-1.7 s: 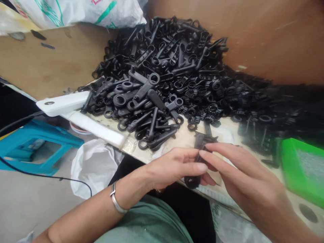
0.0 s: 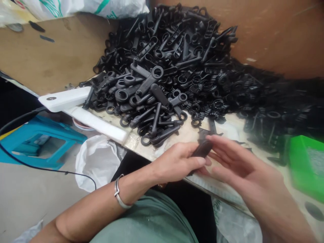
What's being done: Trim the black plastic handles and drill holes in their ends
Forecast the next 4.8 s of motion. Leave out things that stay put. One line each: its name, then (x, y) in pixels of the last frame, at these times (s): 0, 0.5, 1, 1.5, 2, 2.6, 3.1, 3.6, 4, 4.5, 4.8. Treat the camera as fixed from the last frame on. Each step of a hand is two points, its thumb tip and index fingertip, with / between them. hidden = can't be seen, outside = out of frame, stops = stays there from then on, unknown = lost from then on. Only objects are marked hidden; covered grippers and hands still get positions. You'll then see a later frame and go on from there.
black plastic handle with ring end: (199, 154) (205, 158) (208, 152) (185, 124) (166, 100) (151, 81) stops
flat black plastic handle cover: (202, 150) (210, 157) (211, 149) (189, 120) (167, 100) (149, 83) stops
black plastic handle with ring end: hidden hidden hidden hidden (275, 144) (228, 162) (209, 162) (205, 163) (211, 160) (214, 158) (211, 160)
flat black plastic handle cover: hidden hidden hidden hidden hidden hidden (243, 156) (249, 152) (221, 157) (220, 154) (218, 158)
left hand: (216, 161)/(213, 165) (210, 166)/(216, 171) (218, 152)/(222, 162) (170, 134)/(191, 112) unknown
right hand: (207, 161)/(209, 136) (215, 156)/(212, 146) (220, 138)/(213, 134) (272, 155)/(268, 148) (267, 142)/(269, 140) (265, 170)/(245, 170) (256, 159)/(250, 158) (264, 157)/(255, 154) (226, 161)/(227, 155) (223, 154)/(219, 153) (224, 157)/(225, 146)

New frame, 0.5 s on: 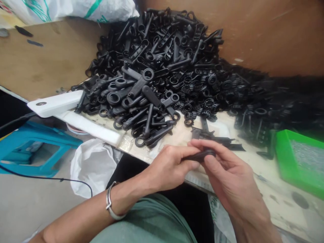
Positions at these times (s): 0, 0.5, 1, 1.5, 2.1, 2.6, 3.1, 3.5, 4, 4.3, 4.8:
black plastic handle with ring end: (197, 157) (199, 150) (175, 124) (157, 102) (142, 83) stops
flat black plastic handle cover: (201, 155) (203, 147) (177, 121) (158, 103) (140, 86) stops
black plastic handle with ring end: hidden hidden hidden (263, 140) (218, 159) (200, 160) (197, 162) (202, 158) (205, 156) (202, 158) (209, 158)
flat black plastic handle cover: hidden hidden hidden hidden hidden (234, 153) (239, 148) (212, 155) (211, 152) (209, 156) (215, 157)
left hand: (202, 164)/(207, 169) (208, 150)/(212, 160) (161, 134)/(178, 113) unknown
right hand: (205, 154)/(203, 144) (209, 137)/(204, 133) (260, 150)/(256, 144) (256, 138)/(258, 136) (251, 165)/(235, 166) (246, 155)/(241, 155) (253, 153)/(245, 150) (217, 158)/(218, 152) (213, 152)/(211, 150) (215, 155)/(216, 144) (216, 152)/(212, 139)

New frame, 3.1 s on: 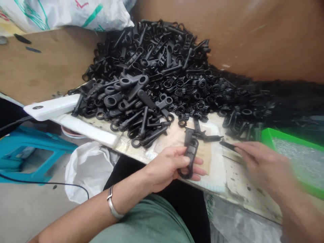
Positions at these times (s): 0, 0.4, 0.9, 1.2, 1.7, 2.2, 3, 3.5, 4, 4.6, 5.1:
black plastic handle with ring end: (189, 159) (194, 154) (196, 153) (194, 155) (200, 155) (204, 151) (194, 155) (197, 144) (211, 164) (200, 159) (199, 156)
flat black plastic handle cover: (228, 146) (203, 152) (200, 148) (199, 152) (205, 153) (209, 148) (197, 152) (199, 139) (217, 163) (205, 158) (203, 154)
left hand: (199, 160)/(201, 157) (204, 157)/(212, 153) (202, 161)/(215, 152) (207, 167)/(213, 158) (200, 161)/(210, 150) (203, 158)/(212, 151) (203, 150)/(205, 161) (205, 146)/(211, 142) (208, 168)/(218, 161) (200, 162)/(203, 163) (201, 160)/(204, 158)
right hand: (239, 149)/(234, 147) (206, 155)/(208, 149) (203, 149)/(203, 148) (204, 152)/(206, 142) (205, 149)/(202, 137) (206, 145)/(206, 138) (202, 141)/(200, 138) (207, 148)/(210, 140) (215, 166)/(214, 161) (199, 158)/(199, 158) (198, 155)/(196, 156)

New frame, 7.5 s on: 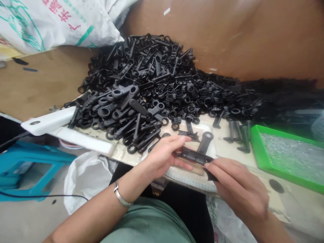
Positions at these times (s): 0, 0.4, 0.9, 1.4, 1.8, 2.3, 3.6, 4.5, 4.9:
black plastic handle with ring end: (192, 156) (185, 156) (184, 163) (184, 157) (184, 155) (184, 154) (151, 136) (157, 143) (157, 143)
flat black plastic handle cover: (212, 175) (222, 162) (211, 168) (208, 172) (194, 152) (188, 150) hidden (161, 140) (161, 140)
black plastic handle with ring end: (205, 143) (205, 143) (205, 143) (205, 143) (205, 143) (205, 143) (203, 142) (172, 155) (170, 155)
flat black plastic handle cover: (182, 134) (182, 134) (182, 134) (182, 134) (182, 134) (182, 134) (182, 134) (180, 136) (179, 144)
left hand: (185, 138)/(192, 143) (182, 152)/(187, 146) (181, 161)/(188, 153) (184, 161)/(189, 148) (189, 163)/(189, 145) (195, 171)/(190, 145) (160, 148)/(170, 139) (169, 150)/(178, 161) (174, 155)/(181, 156)
right hand: (214, 172)/(204, 167) (222, 162)/(219, 157) (219, 166)/(222, 174) (213, 178)/(212, 173) (197, 158)/(201, 155) (187, 153)/(192, 152) (197, 148)/(202, 146) (184, 144)/(183, 140) (184, 146)/(185, 142)

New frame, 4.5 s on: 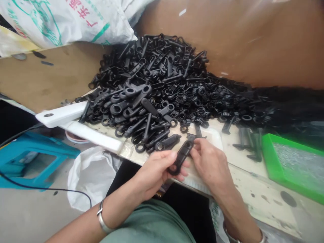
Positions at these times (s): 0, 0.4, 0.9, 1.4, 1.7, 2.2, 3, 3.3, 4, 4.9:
black plastic handle with ring end: (181, 157) (180, 156) (187, 159) (185, 158) (192, 159) (191, 157) (206, 174) (202, 168) (198, 167) (177, 142)
flat black plastic handle cover: (191, 138) (190, 146) (193, 154) (191, 153) (196, 156) (195, 155) (211, 173) (207, 167) (201, 166) (172, 141)
left hand: (181, 151)/(189, 164) (187, 157)/(193, 158) (192, 162)/(202, 149) (193, 165)/(201, 151) (189, 165)/(198, 156) (195, 163)/(198, 166) (198, 178)/(208, 175) (197, 173)/(207, 167) (193, 170)/(200, 169) (175, 153)/(181, 145)
right hand: (193, 147)/(193, 142) (193, 149)/(194, 145) (192, 158)/(195, 151) (190, 158)/(188, 152) (195, 153)/(192, 141) (195, 150)/(191, 146) (204, 174)/(202, 169) (197, 168)/(197, 169) (191, 164)/(193, 167) (209, 139)/(207, 138)

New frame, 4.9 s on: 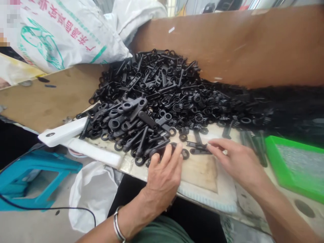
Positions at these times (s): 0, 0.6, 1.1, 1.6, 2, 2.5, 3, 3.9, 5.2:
black plastic handle with ring end: (227, 131) (227, 131) (227, 131) (231, 124) (233, 155) (208, 154) (206, 160) (206, 166) (210, 164)
flat black plastic handle cover: (201, 151) (222, 148) (303, 194) outside (285, 168) (215, 183) (215, 159) (211, 162) (216, 164)
left hand: (177, 164)/(182, 155) (182, 166)/(194, 161) (217, 139)/(218, 146) (230, 129)/(232, 132) (220, 146)/(228, 149) (224, 154)/(219, 150) (215, 160)/(221, 152) (212, 165)/(223, 156) (207, 173)/(218, 167)
right hand: (210, 147)/(208, 145) (234, 152)/(231, 147) (309, 209)/(296, 190) outside/(311, 206) (282, 165)/(263, 159) (223, 189)/(219, 181) (218, 162)/(217, 153) (211, 161)/(209, 151) (207, 161)/(203, 156)

